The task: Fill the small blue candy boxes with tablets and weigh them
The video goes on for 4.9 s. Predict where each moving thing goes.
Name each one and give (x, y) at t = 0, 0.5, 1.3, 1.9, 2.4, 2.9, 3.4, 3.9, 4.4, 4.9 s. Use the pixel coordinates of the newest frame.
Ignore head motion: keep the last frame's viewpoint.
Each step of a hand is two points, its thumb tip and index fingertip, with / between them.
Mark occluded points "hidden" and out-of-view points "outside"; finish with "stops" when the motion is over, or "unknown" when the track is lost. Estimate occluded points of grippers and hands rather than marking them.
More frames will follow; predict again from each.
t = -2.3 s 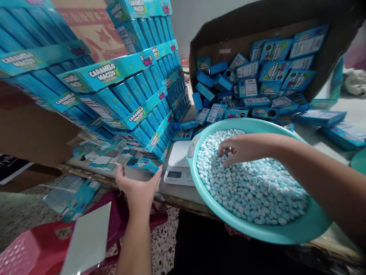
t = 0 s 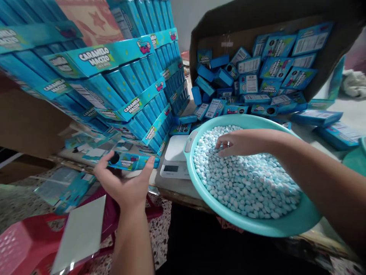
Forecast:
small blue candy box: (132, 162) (169, 134) (173, 136) (172, 136) (172, 136) (173, 135) (215, 126) (218, 121) (170, 141) (171, 141)
left hand: (151, 158)/(112, 151) (183, 135)/(161, 124) (174, 142)/(162, 119) (126, 144)/(134, 130) (136, 140)/(136, 132) (184, 144)/(172, 128) (204, 134)/(229, 110) (204, 128)/(231, 107) (176, 145)/(164, 127) (165, 146)/(156, 128)
right hand: (218, 155)/(219, 152) (218, 154)/(218, 152) (217, 155)/(218, 152) (225, 159)/(223, 153) (224, 155)/(226, 154) (221, 136)/(221, 135) (226, 109)/(219, 118) (235, 93)/(218, 107) (229, 94)/(212, 117) (208, 139)/(209, 142)

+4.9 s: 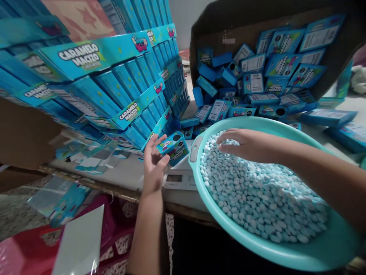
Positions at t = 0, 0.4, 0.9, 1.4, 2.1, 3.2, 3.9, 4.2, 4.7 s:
small blue candy box: (174, 148) (173, 147) (161, 145) (162, 145) (164, 145) (174, 148) (173, 148) (170, 149) outside
left hand: (168, 155)/(156, 135) (178, 152)/(169, 145) (167, 151)/(155, 144) (168, 152)/(156, 144) (170, 151)/(161, 144) (159, 152)/(159, 141) (168, 152)/(159, 139) (173, 151)/(154, 128) outside
right hand: (217, 146)/(217, 148) (217, 150)/(216, 149) (218, 150)/(216, 149) (218, 149)/(216, 148) (218, 149)/(216, 148) (222, 160)/(219, 151) (223, 163)/(223, 155) (226, 163)/(224, 156) (230, 156)/(228, 155)

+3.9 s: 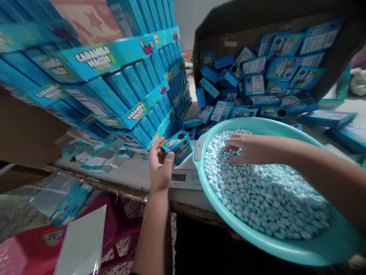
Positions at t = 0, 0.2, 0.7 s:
small blue candy box: (178, 147) (176, 148) outside
left hand: (173, 152)/(164, 139) (179, 150)/(160, 128) outside
right hand: (227, 162)/(227, 155) (230, 162)/(228, 156) (234, 156)/(232, 154)

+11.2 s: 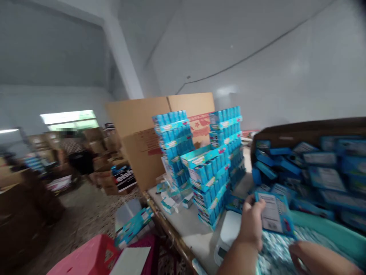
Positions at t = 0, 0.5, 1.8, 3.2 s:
small blue candy box: (273, 213) (270, 195) (271, 197) (274, 204)
left hand: (262, 199)/(259, 196) (270, 193)/(262, 187) (273, 200)/(260, 185) (278, 205)/(267, 189)
right hand: (273, 245)/(273, 239) (271, 251)/(269, 243) (267, 245)/(269, 225) (284, 257)/(279, 242)

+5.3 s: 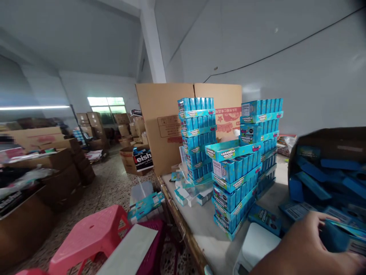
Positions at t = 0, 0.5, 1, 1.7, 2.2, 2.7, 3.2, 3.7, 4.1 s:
small blue candy box: (345, 241) (357, 251) (350, 242) outside outside outside outside outside outside
left hand: outside/(333, 225) outside/(333, 221) (362, 255)/(337, 221) outside outside outside outside outside outside

